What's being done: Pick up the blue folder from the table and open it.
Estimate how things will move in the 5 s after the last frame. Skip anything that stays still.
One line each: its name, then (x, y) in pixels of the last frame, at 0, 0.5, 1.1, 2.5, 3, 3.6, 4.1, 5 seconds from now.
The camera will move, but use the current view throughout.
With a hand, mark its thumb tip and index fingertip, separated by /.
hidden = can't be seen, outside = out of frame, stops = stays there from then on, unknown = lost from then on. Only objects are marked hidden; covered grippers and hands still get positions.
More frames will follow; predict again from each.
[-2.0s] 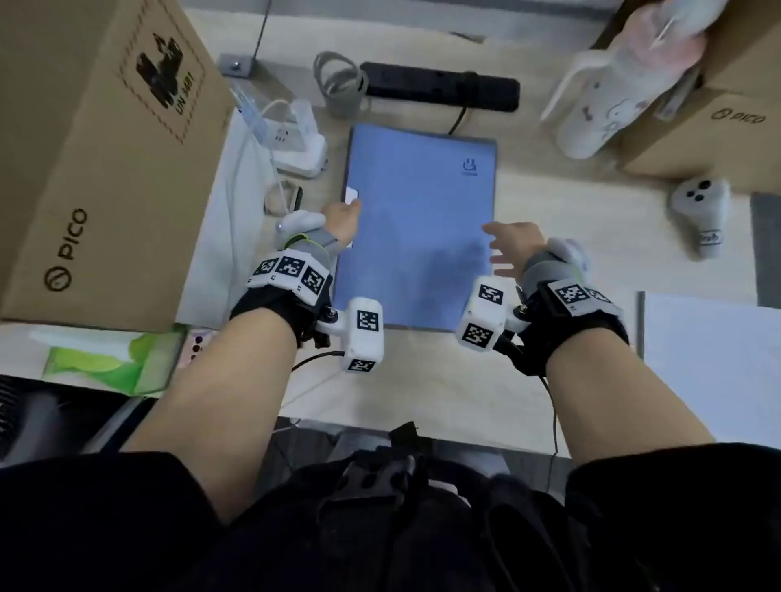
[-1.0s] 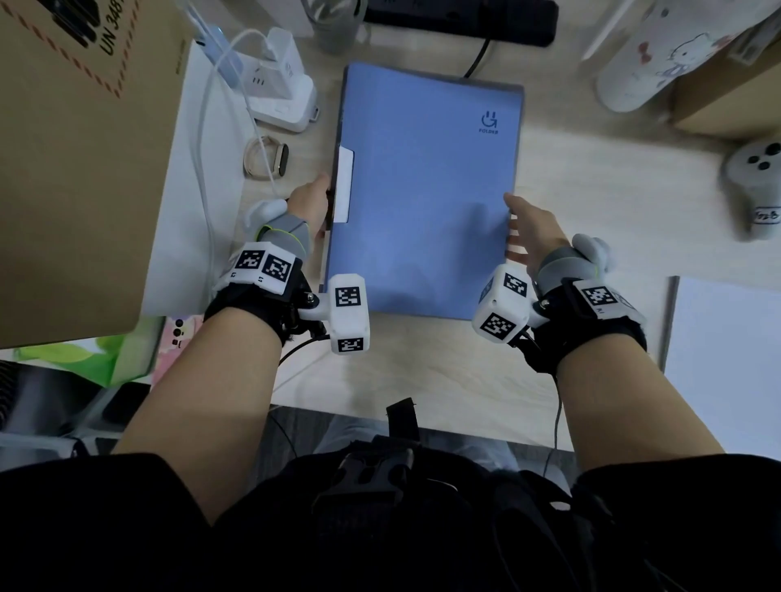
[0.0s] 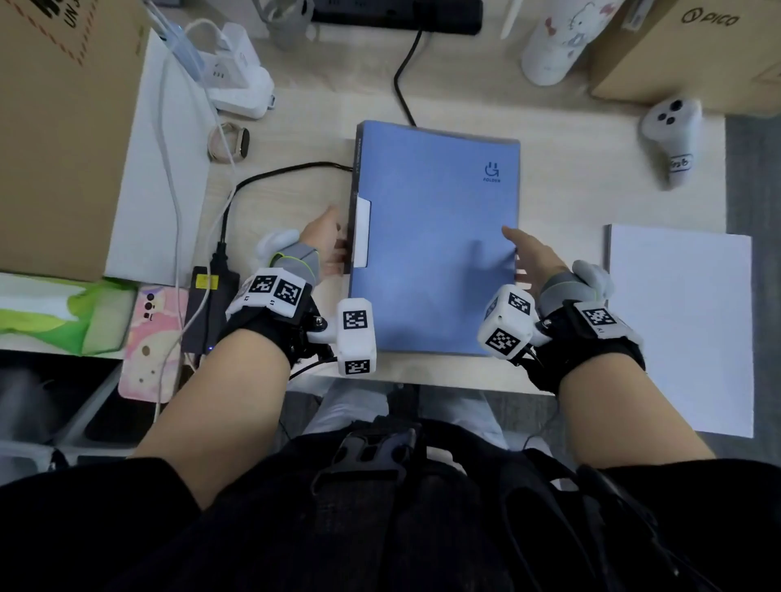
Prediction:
blue folder with white clip: (436, 239) (497, 283) (520, 286) (511, 293) (511, 292) (532, 291) (537, 284) (542, 289)
left hand: (339, 206)/(353, 228) (404, 251)/(420, 277) (430, 249)/(446, 278) (450, 274)/(448, 277) (456, 276)/(441, 254) (468, 281)/(485, 259) (450, 274)/(457, 233) (425, 270)/(430, 247)
right hand: (499, 229)/(507, 250) (562, 268)/(562, 289) (584, 271)/(583, 291) (534, 276)/(541, 258) (514, 290)/(531, 264) (578, 277)/(615, 259) (612, 288)/(623, 270) (623, 287)/(630, 281)

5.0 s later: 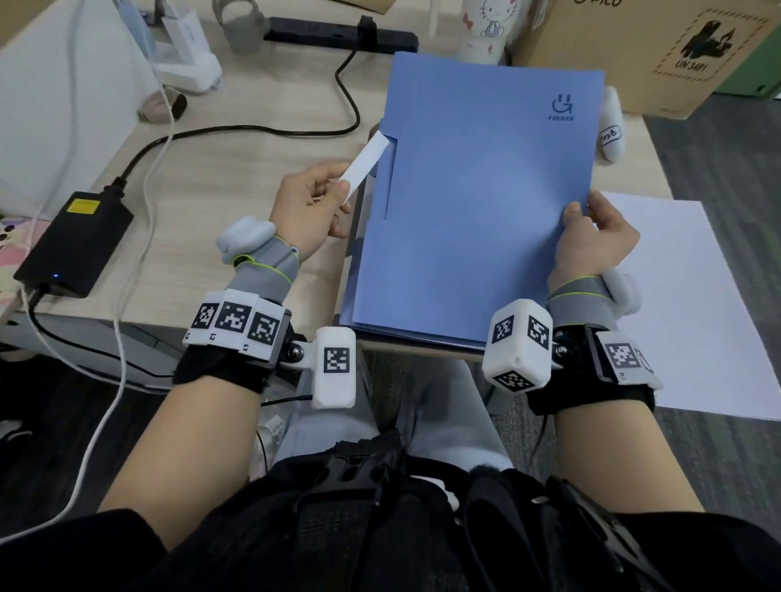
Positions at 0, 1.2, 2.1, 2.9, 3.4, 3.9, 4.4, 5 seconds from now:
blue folder with white clip: (476, 201) (469, 221) (485, 206) (517, 214) (468, 207) (406, 213) (405, 211) (415, 209)
left hand: (340, 182)/(348, 162) (310, 166)/(302, 134) (396, 198)/(399, 161) (440, 197)/(425, 179) (373, 128)/(412, 155) (217, 144)/(208, 159) (202, 183)/(202, 167) (326, 203)/(344, 170)
right hand: (570, 207)/(576, 192) (559, 226)/(550, 209) (571, 224)/(574, 204) (611, 199)/(611, 211) (445, 179)/(436, 177) (322, 213)/(350, 165) (317, 221)/(339, 187) (335, 203)/(346, 187)

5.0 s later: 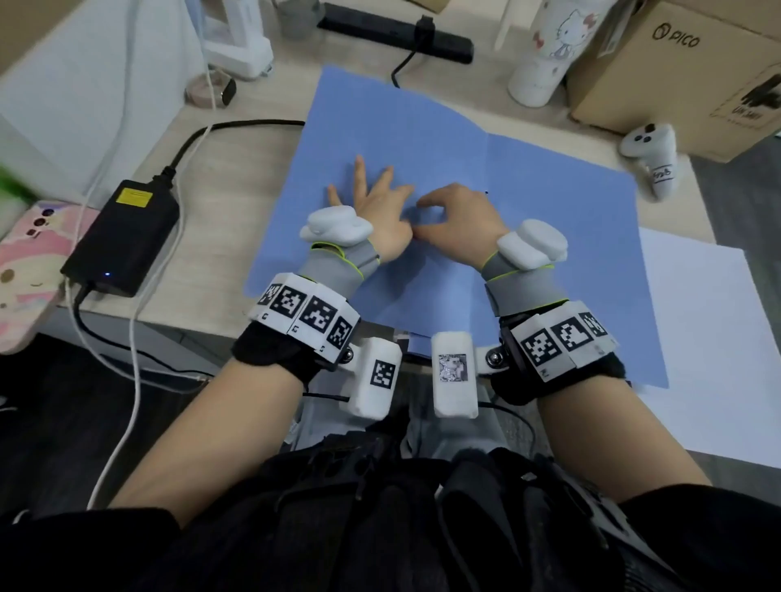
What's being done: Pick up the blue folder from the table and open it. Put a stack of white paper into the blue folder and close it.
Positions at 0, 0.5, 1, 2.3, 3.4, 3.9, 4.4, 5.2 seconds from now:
blue folder with white clip: (476, 232) (481, 240) (478, 238) (451, 227) stops
stack of white paper: (710, 342) (710, 342) (710, 342) (710, 342) (694, 329) (692, 317) (694, 315) (699, 306)
left hand: (393, 220)/(411, 185) (446, 233)/(439, 180) (448, 237)/(447, 186) (660, 311)/(672, 280) (682, 336)/(695, 328) (720, 307)/(728, 320) (703, 310)/(715, 321) (731, 307)/(732, 314)
right hand: (407, 223)/(414, 205) (514, 248)/(505, 247) (481, 245)/(481, 208) (708, 314)/(719, 291) (754, 354)/(779, 325) (748, 320)/(742, 306) (732, 327)/(738, 309) (718, 368)/(739, 338)

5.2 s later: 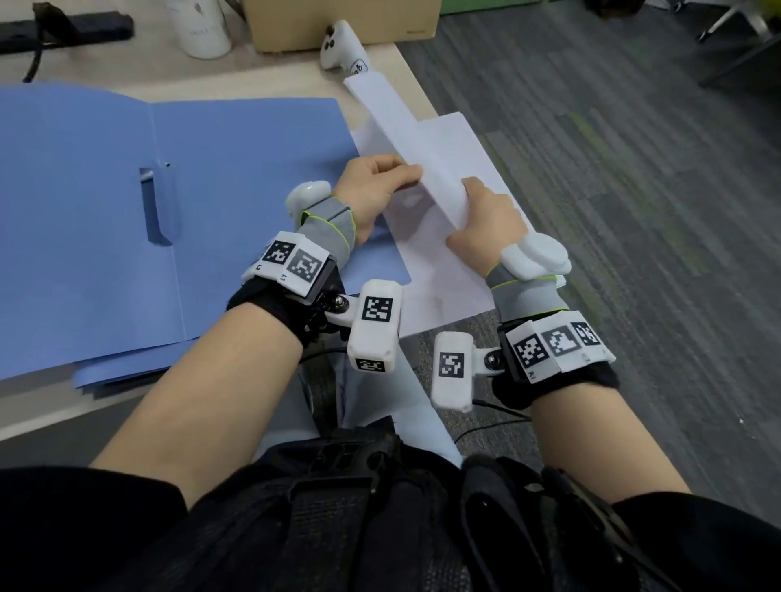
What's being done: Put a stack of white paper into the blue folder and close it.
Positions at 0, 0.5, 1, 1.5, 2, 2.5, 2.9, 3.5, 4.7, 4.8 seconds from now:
blue folder with white clip: (168, 220) (168, 220) (168, 220) (168, 220) (168, 220) (168, 220) (180, 232) (181, 222) (188, 211) (184, 210)
stack of white paper: (427, 183) (431, 90) (303, 59) (256, 83) (265, 155) (269, 188) (260, 192) (266, 205) stops
left hand: (421, 172)/(421, 179) (353, 179)/(357, 168) (207, 94)/(216, 87) (169, 152)/(202, 156) (138, 204)/(159, 179) (140, 227)/(166, 191) (146, 231)/(174, 195) (163, 239)/(194, 211) outside outside
right hand: (451, 234)/(460, 196) (485, 138)/(510, 85) (378, 125)/(394, 71) (318, 145)/(343, 177) (322, 183)/(342, 183) (325, 208)/(350, 214) (319, 212)/(342, 215) (309, 222)/(354, 154) (118, 248)/(144, 196) (113, 247)/(148, 210)

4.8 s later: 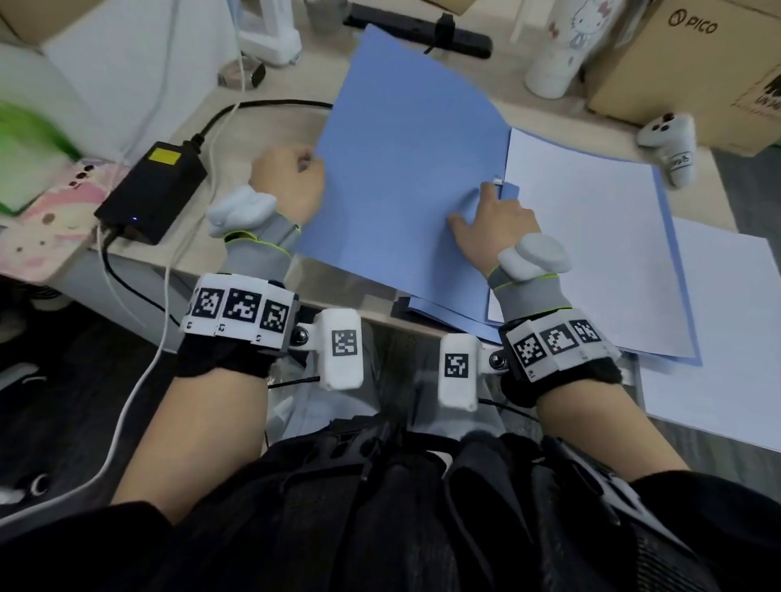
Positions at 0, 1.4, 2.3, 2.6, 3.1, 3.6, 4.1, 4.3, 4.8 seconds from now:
blue folder with white clip: (488, 207) (743, 256) (642, 255) (627, 245) (623, 227) (633, 197) (642, 185) (645, 179) (635, 172)
left hand: (307, 165)/(317, 183) (595, 230)/(612, 201) (564, 244)/(567, 238) (557, 228)/(562, 224) (530, 214)/(548, 207) (480, 129)/(495, 132) (479, 123)/(486, 129) (485, 117)/(501, 122) (493, 136)/(510, 135)
right hand: (457, 215)/(485, 198) outside/(758, 191) (681, 296)/(680, 284) (640, 259)/(659, 270) (654, 232)/(684, 232) (664, 217)/(695, 216) (675, 218)/(714, 215) (678, 215)/(711, 208) (657, 213)/(685, 200)

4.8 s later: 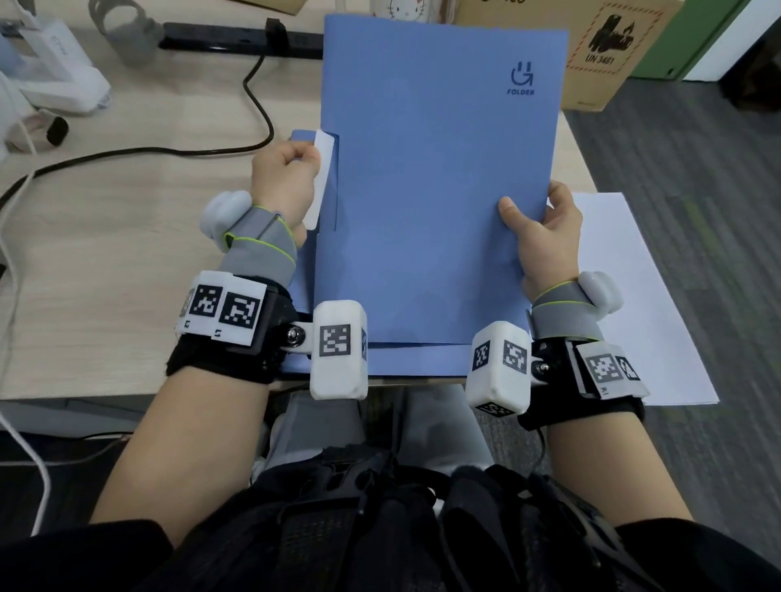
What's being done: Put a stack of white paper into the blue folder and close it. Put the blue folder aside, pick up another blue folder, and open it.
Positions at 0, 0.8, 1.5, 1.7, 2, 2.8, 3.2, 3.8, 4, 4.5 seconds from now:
blue folder with white clip: (436, 186) (396, 192) (250, 184) (218, 163) (194, 133) (190, 143) (180, 138) stops
left hand: (317, 158)/(329, 156) (287, 180)/(301, 179) (148, 206)/(162, 185) (117, 188)/(130, 163) (91, 150)/(102, 134) (117, 152)/(109, 151) (122, 159)/(102, 166) (241, 165)/(235, 154) (281, 185)/(286, 190) (304, 228)/(282, 230)
right hand: (499, 204)/(519, 187) (468, 198)/(484, 182) (305, 183)/(322, 145) (266, 163)/(279, 136) (229, 140)/(258, 125) (228, 144)/(272, 130) (185, 135)/(230, 141) (273, 158)/(273, 152) (325, 173)/(331, 162) (389, 258)/(433, 213)

